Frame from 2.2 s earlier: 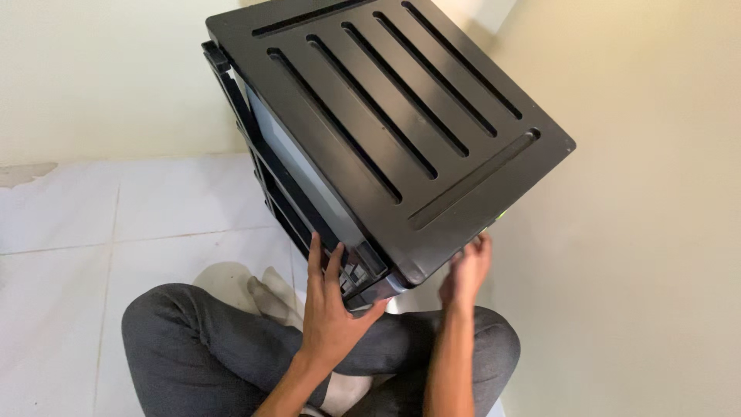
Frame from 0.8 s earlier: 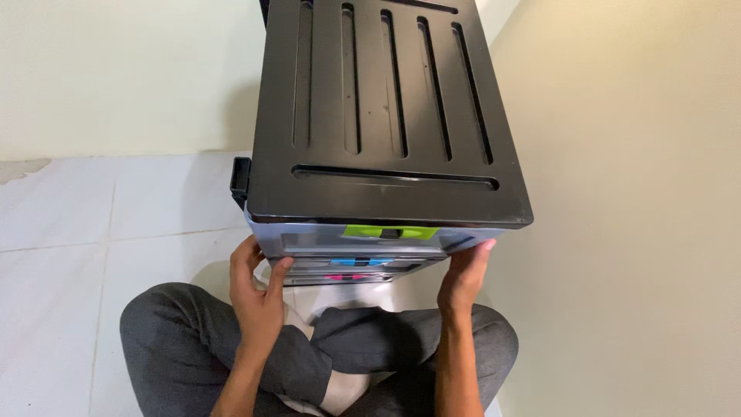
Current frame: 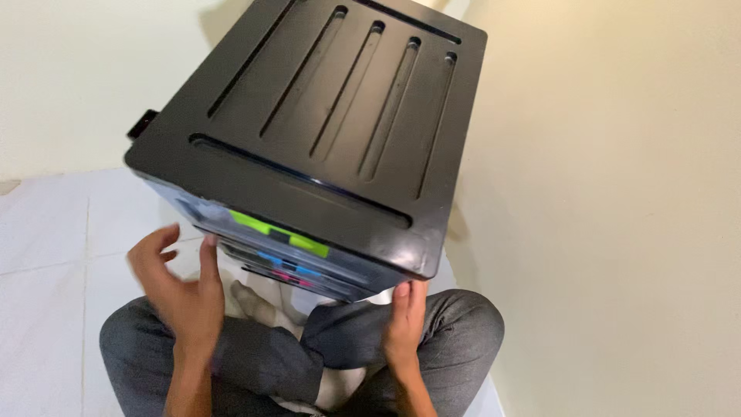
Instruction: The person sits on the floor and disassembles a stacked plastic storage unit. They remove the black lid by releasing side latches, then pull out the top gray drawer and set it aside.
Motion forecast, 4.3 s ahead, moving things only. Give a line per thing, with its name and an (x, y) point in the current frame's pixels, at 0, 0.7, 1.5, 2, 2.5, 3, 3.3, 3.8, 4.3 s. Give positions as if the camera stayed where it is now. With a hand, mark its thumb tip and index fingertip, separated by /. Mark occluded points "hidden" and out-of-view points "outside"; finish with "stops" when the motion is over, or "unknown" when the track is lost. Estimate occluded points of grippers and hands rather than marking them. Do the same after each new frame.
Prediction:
black grooved plastic lid: (345, 98) (324, 95) (325, 94) (328, 91) (334, 92) (334, 89) (331, 93) (326, 100) (324, 94)
gray plastic drawer unit with black frame: (318, 214) (305, 198) (284, 204) (290, 202) stops
left hand: (212, 240)/(180, 230) (383, 306)/(366, 230) (381, 301)/(357, 224) (392, 298)/(363, 217) (392, 299)/(366, 214) (386, 302)/(363, 216) (390, 302)/(362, 225) (394, 314)/(357, 235) (388, 307)/(352, 223)
right hand: (402, 282)/(405, 257) (392, 269)/(402, 231) (393, 270)/(399, 230) (400, 267)/(408, 226) (397, 269)/(403, 227) (395, 271)/(399, 229) (394, 273)/(403, 230) (384, 278)/(401, 232) (392, 281)/(398, 234)

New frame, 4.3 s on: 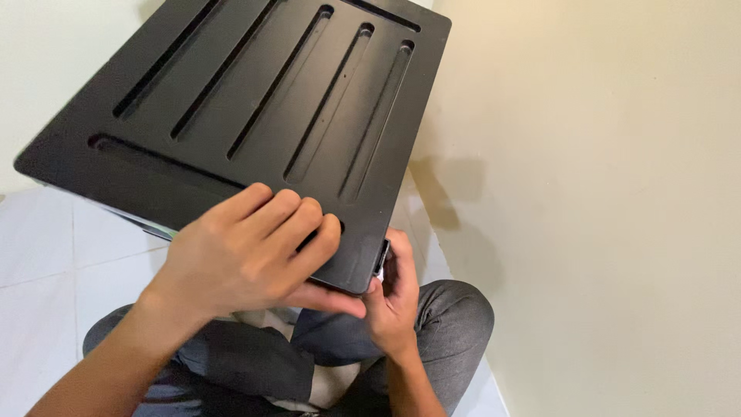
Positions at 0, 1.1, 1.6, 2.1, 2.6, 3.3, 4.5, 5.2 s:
black grooved plastic lid: (276, 90) (287, 81) (283, 84) (284, 80) (289, 81) (278, 65) (261, 75) (250, 65)
gray plastic drawer unit with black frame: (261, 208) (270, 208) (271, 209) (271, 206) (286, 209) (289, 207) (261, 210) (264, 208)
black plastic corner post: hidden hidden hidden hidden (428, 163) (409, 192) (386, 226) (371, 227)
left hand: (359, 305)/(317, 222) (349, 296)/(256, 255) (354, 286)/(268, 256) (291, 299)/(204, 245) (282, 305)/(200, 254) (210, 271)/(188, 247) (320, 235)/(309, 210) (321, 227)/(319, 174)
right hand: (366, 279)/(375, 230) (379, 251)/(382, 226) (385, 190)/(379, 190) (368, 208)/(367, 215) (415, 199)/(427, 189) (404, 215)/(416, 194) (438, 215)/(465, 177) (430, 226)/(446, 178)

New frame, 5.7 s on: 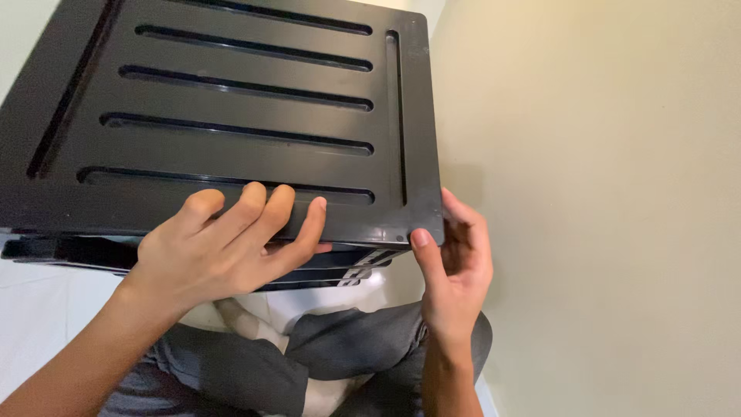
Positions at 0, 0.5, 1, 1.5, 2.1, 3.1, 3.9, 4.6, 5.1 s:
black grooved plastic lid: (245, 87) (245, 74) (240, 55) (240, 68) (244, 73) (245, 66) (246, 70) (251, 75) (257, 80)
black plastic corner post: (382, 256) (382, 256) (382, 256) (382, 256) (382, 256) (396, 238) (392, 262) (390, 275) (385, 272)
left hand: (315, 253)/(318, 204) (302, 232)/(313, 201) (289, 211)/(314, 189) (309, 234)/(308, 186) (313, 232)/(304, 181) (322, 221)/(310, 177) (354, 225)/(335, 175) (358, 233)/(312, 181) (358, 234)/(310, 183)
right hand: (417, 232)/(443, 196) (415, 238)/(445, 197) (418, 240)/(445, 201) (418, 222)/(442, 178) (411, 231)/(439, 175) (386, 237)/(451, 187) (393, 244)/(408, 225) (397, 257)/(402, 220) (415, 236)/(390, 224)

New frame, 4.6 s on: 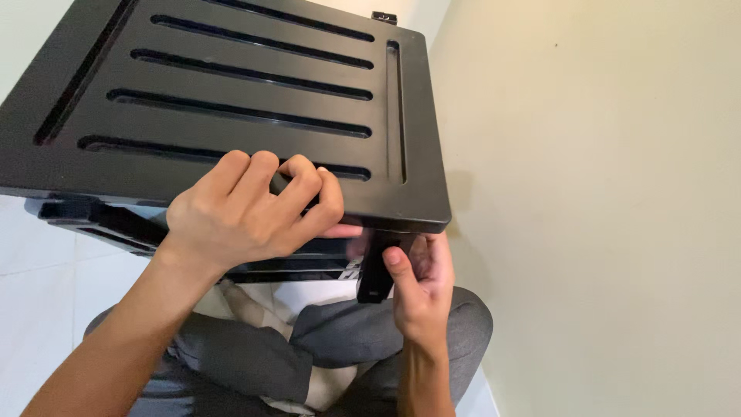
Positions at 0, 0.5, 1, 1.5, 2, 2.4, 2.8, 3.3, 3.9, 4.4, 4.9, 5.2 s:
black grooved plastic lid: (250, 74) (255, 80) (233, 62) (238, 70) (238, 66) (237, 70) (239, 74) (234, 73) (228, 74) (231, 81) (163, 43) (14, 64)
gray plastic drawer unit with black frame: (261, 226) (261, 226) (261, 226) (261, 226) (261, 226) (261, 226) (261, 226) (261, 226) (261, 226) (261, 226) (286, 208) (289, 182)
black plastic corner post: (382, 264) (378, 264) (397, 278) (429, 251) (411, 247) (395, 240) (390, 241) (385, 240) (389, 237) (397, 245) stops
left hand: (352, 225)/(307, 175) (352, 227)/(306, 178) (338, 210)/(278, 159) (346, 223)/(305, 176) (346, 222)/(307, 174) (345, 224)/(310, 173) (345, 225)/(309, 166) (347, 224)/(308, 169) (340, 225)/(302, 166) (308, 230)/(306, 176) (277, 199)/(267, 146) (194, 178)/(140, 115)
right hand: (390, 249)/(395, 214) (409, 230)/(385, 219) (413, 233)/(389, 251) (434, 257)/(427, 233) (406, 254)/(408, 245) (391, 248)/(391, 229) (390, 250)/(405, 219) (393, 249)/(412, 216) (401, 245)/(424, 209) (334, 277)/(348, 256) (282, 253)/(281, 226) (291, 224)/(297, 202)

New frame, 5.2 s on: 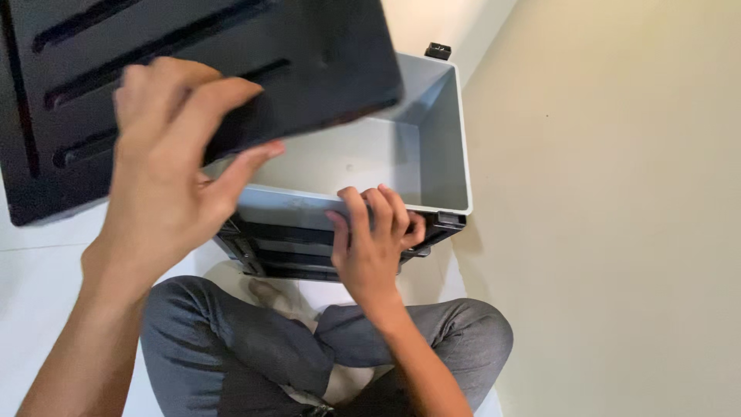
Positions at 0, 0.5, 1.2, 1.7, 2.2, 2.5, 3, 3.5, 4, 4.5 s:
black grooved plastic lid: (162, 52) (75, 57) (65, 122) (86, 173) (89, 185) (112, 197) (114, 195) (87, 194) (86, 181) (102, 176)
gray plastic drawer unit with black frame: (336, 174) (332, 161) (356, 158) (343, 151) (336, 157) (354, 162) (365, 161) (380, 151) (370, 148) (363, 130)
black plastic corner post: (440, 227) (440, 227) (483, 186) (462, 180) (470, 130) (487, 111) (497, 94) (479, 40) (453, 20) (426, 2)
left hand: (273, 158)/(244, 100) (148, 155)/(68, 120) (192, 230)/(124, 214) (220, 248)/(170, 228) (223, 256)/(175, 236) (237, 262)/(194, 244) (236, 262)/(194, 245) (217, 263)/(168, 249) (212, 262)/(160, 250) (201, 266)/(153, 252)
right hand: (333, 212)/(343, 192) (346, 197)/(372, 184) (364, 225)/(408, 190) (273, 246)/(330, 210) (338, 257)/(399, 218) (364, 257)/(457, 222) (384, 262)/(417, 236) (442, 231)/(459, 209) (443, 228)/(451, 210) (431, 193)/(459, 165)

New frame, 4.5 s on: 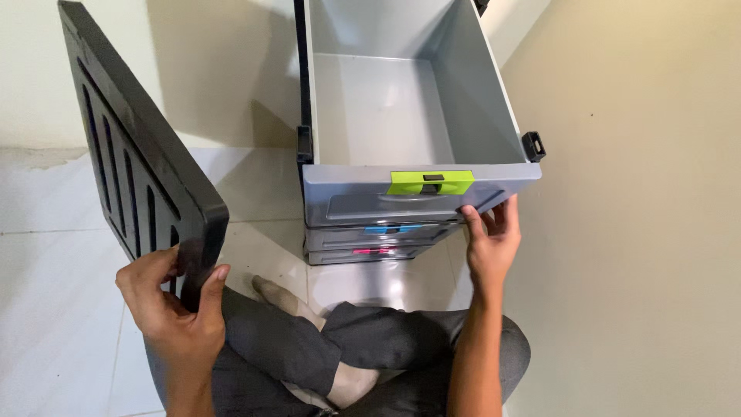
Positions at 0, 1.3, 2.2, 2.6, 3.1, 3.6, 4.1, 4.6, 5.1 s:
black grooved plastic lid: (137, 174) (166, 269) (185, 234) (161, 203) (174, 233) (187, 257) (182, 242) (206, 224) (209, 210)
black plastic corner post: (480, 7) (404, 19) (404, 19) (404, 19) (404, 19) (404, 19) hidden hidden hidden
left hand: (227, 269)/(181, 253) outside/(39, 311) (78, 315)/(66, 293) (65, 294)/(43, 273) (82, 295)/(69, 281) (80, 305)/(72, 277) (100, 294)/(73, 273) (151, 277)/(110, 261) (157, 253)/(133, 241)
right hand: (463, 207)/(496, 180) (289, 255)/(285, 240) (298, 246)/(295, 231) (272, 230)/(285, 209) (301, 201)/(277, 228) (276, 235)/(278, 199) (271, 256)/(284, 216) (275, 259)/(292, 230) (256, 245)/(274, 213)

